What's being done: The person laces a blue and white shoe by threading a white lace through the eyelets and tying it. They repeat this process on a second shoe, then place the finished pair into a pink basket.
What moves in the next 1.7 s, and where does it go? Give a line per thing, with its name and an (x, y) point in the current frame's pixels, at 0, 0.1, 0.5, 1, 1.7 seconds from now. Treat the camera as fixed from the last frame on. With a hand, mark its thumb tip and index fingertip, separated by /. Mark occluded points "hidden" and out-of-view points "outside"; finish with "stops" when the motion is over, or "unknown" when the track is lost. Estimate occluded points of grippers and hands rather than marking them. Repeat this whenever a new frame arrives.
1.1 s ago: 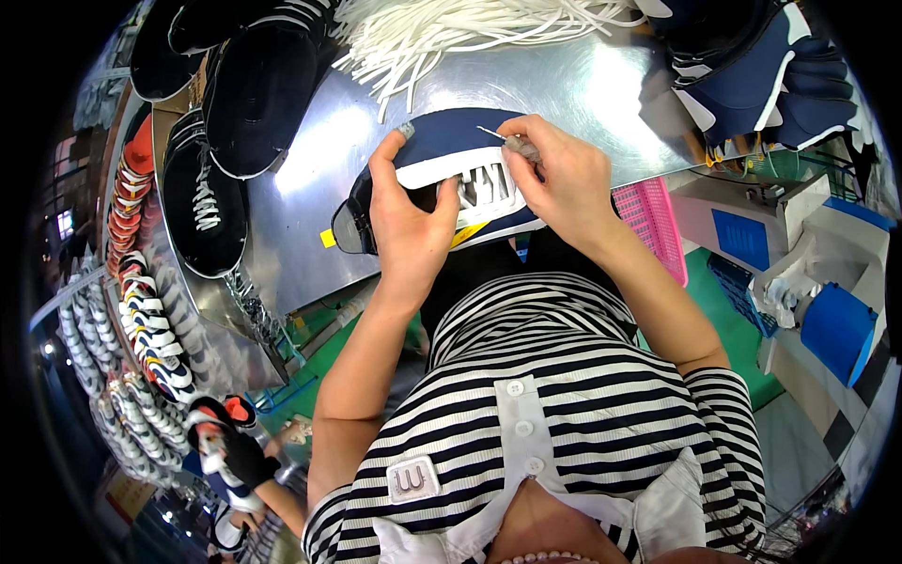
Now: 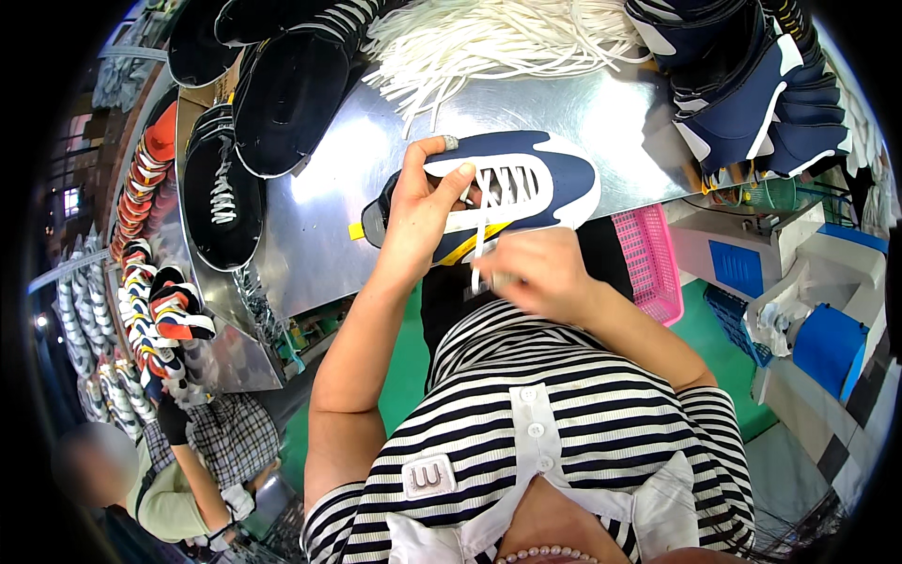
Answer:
blue and white shoe upper: (486, 190) (482, 184) (472, 181) (469, 176) (477, 179)
white shoelace: (488, 206) (494, 188) (494, 184) (485, 177) (495, 182)
small metal lacing hook tool: (502, 279) (505, 247) (529, 228) (521, 196) hidden
left hand: (469, 166)/(451, 147) (465, 172)/(441, 145) (463, 233)/(452, 205) (480, 214)/(457, 198) (486, 226)/(483, 202)
right hand: (492, 274)/(485, 265) (500, 258)/(489, 239) (499, 231)/(501, 221) (495, 208)/(500, 195) (523, 215)/(529, 216)

